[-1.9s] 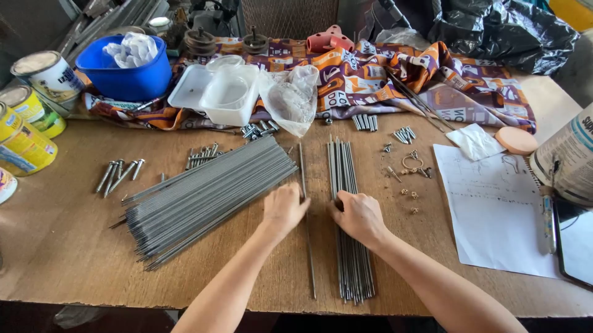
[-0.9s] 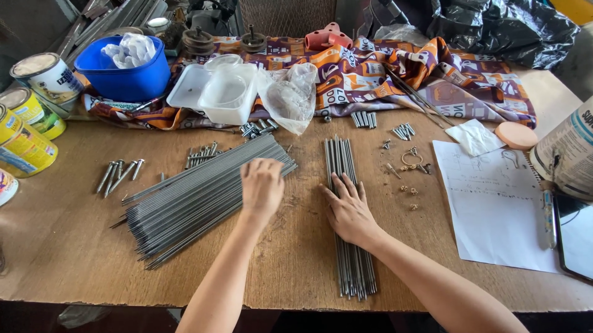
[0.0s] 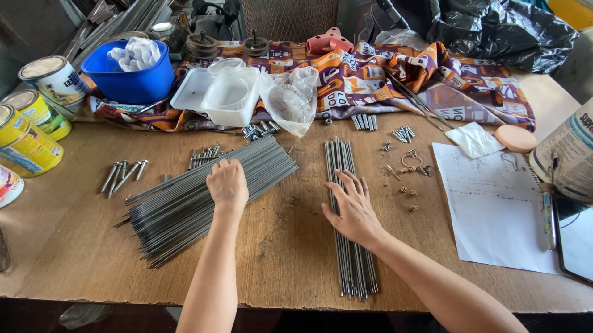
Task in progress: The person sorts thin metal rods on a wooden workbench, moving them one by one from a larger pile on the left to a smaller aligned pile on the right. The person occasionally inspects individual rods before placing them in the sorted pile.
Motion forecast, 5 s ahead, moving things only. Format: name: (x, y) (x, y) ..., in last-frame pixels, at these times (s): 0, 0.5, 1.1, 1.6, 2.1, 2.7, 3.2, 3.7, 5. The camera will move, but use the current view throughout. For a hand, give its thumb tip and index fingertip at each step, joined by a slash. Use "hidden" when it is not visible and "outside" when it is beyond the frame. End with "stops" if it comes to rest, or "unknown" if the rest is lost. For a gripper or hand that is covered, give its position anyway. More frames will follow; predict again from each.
thin gray metal rod: hidden hidden hidden hidden hidden (255, 140) (331, 203) hidden hidden
left hand: (236, 178)/(235, 176) (284, 153)/(285, 140) (294, 172)/(289, 163) (256, 166)/(245, 157) (237, 162)/(239, 161) (259, 143)/(265, 123) (320, 163)/(319, 151) (236, 160)/(230, 153) (241, 128)/(234, 118)
right hand: (323, 205)/(325, 185) (343, 193)/(337, 193) (338, 194)/(350, 210) (342, 195)/(357, 208) (341, 198)/(353, 208) (335, 192)/(337, 201) (328, 210)/(328, 225) (345, 196)/(357, 212) (338, 195)/(338, 202)

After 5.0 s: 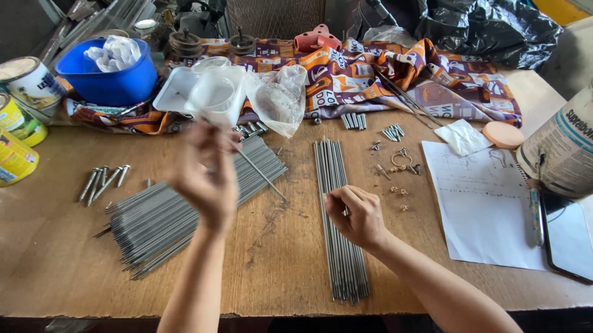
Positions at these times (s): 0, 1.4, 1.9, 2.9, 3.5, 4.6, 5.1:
thin gray metal rod: hidden hidden hidden (237, 146) (321, 202) hidden hidden
left hand: (223, 131)/(216, 120) (222, 166)/(221, 162) (220, 167)/(223, 162) (245, 147)/(250, 135) (307, 170)/(305, 162) (214, 167)/(217, 161) (214, 167)/(216, 161)
right hand: (327, 196)/(328, 204) (341, 207)/(356, 221) (334, 196)/(348, 205) (329, 192)/(329, 200) (321, 209)/(325, 222) (332, 198)/(343, 213) (331, 196)/(342, 208)

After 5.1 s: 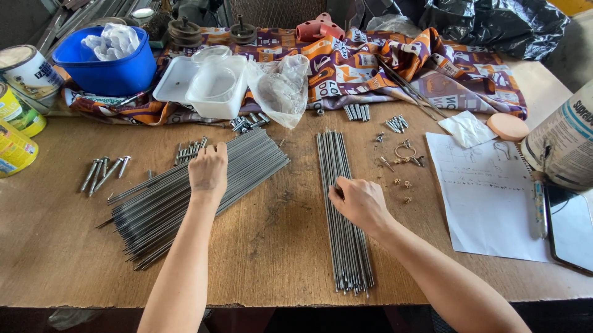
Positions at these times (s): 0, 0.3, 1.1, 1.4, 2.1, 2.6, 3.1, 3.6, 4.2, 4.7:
thin gray metal rod: hidden (195, 133) (314, 200) (333, 193) hidden hidden hidden hidden hidden hidden
thin gray metal rod: hidden hidden hidden hidden hidden hidden hidden (188, 162) (317, 195) hidden
left hand: (216, 159)/(218, 153) (211, 127)/(212, 119) (308, 171)/(304, 164) (267, 156)/(267, 152) (232, 159)/(234, 156) (217, 160)/(220, 159) (218, 155)/(220, 154) (216, 136)/(215, 132) (310, 159)/(307, 155) (229, 156)/(221, 152)
right hand: (334, 188)/(345, 201) (332, 187)/(342, 198) (311, 203)/(316, 218) (328, 192)/(340, 207) (335, 191)/(346, 204) (324, 198)/(335, 205) (325, 198)/(334, 204) (327, 189)/(334, 194) (318, 209)/(321, 226) (342, 191)/(353, 208)

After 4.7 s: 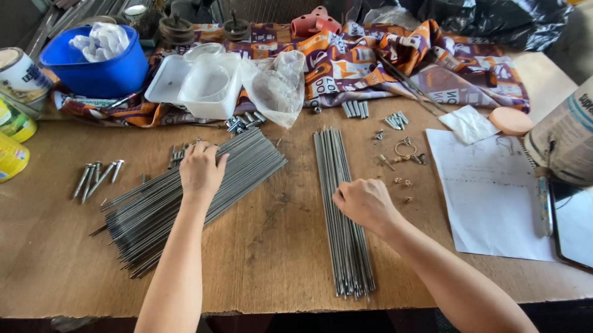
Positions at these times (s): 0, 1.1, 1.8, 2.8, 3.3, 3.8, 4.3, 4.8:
thin gray metal rod: hidden hidden (273, 166) (344, 202) hidden hidden hidden hidden
left hand: (224, 156)/(217, 151) (229, 150)/(225, 150) (261, 127)/(264, 124) (316, 175)/(315, 171) (320, 185)/(323, 178) (287, 165)/(288, 153) (205, 163)/(209, 162) (215, 168)/(214, 166)
right hand: (341, 189)/(352, 206) (333, 199)/(352, 209) (336, 198)/(349, 211) (336, 199)/(345, 204) (319, 201)/(344, 206) (324, 195)/(348, 198) (326, 194)/(341, 200) (325, 196)/(337, 201)

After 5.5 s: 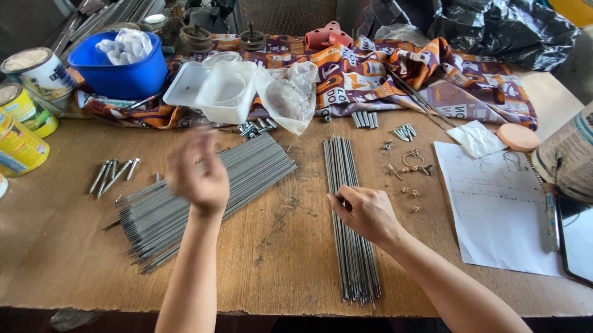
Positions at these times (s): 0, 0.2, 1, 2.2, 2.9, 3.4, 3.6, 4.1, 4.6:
thin gray metal rod: hidden hidden hidden hidden (260, 134) (325, 203) (339, 200) hidden hidden
left hand: (210, 137)/(207, 133) (228, 127)/(230, 119) (246, 157)/(246, 148) (234, 170)/(234, 170) (270, 146)/(268, 130) (317, 172)/(313, 165) (261, 151)/(258, 146) (235, 163)/(236, 164) (230, 163)/(233, 163)
right hand: (332, 199)/(342, 206) (332, 198)/(334, 209) (344, 198)/(359, 213) (335, 200)/(351, 209) (334, 203)/(328, 206) (326, 213)/(327, 229) (338, 199)/(349, 216) (341, 201)/(353, 217) (334, 199)/(349, 211)

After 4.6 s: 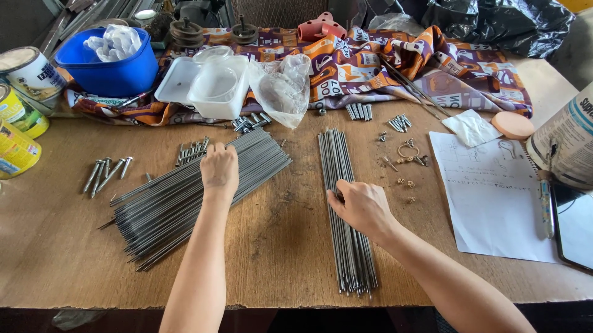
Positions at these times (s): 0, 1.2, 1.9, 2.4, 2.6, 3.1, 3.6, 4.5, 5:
thin gray metal rod: hidden (328, 203) (337, 201) (343, 200) hidden hidden hidden hidden hidden
left hand: (226, 159)/(230, 159) (317, 165)/(314, 156) (249, 156)/(232, 148) (231, 159)/(235, 161) (229, 160)/(233, 162) (234, 140)/(235, 137) (320, 184)/(329, 174) (221, 153)/(219, 153) (222, 158)/(221, 161)
right hand: (332, 193)/(346, 205) (326, 196)/(335, 215) (338, 187)/(351, 201) (337, 188)/(351, 201) (339, 189)/(350, 201) (337, 188)/(349, 201) (322, 199)/(319, 194) (349, 169)/(355, 181) (339, 185)/(348, 192)

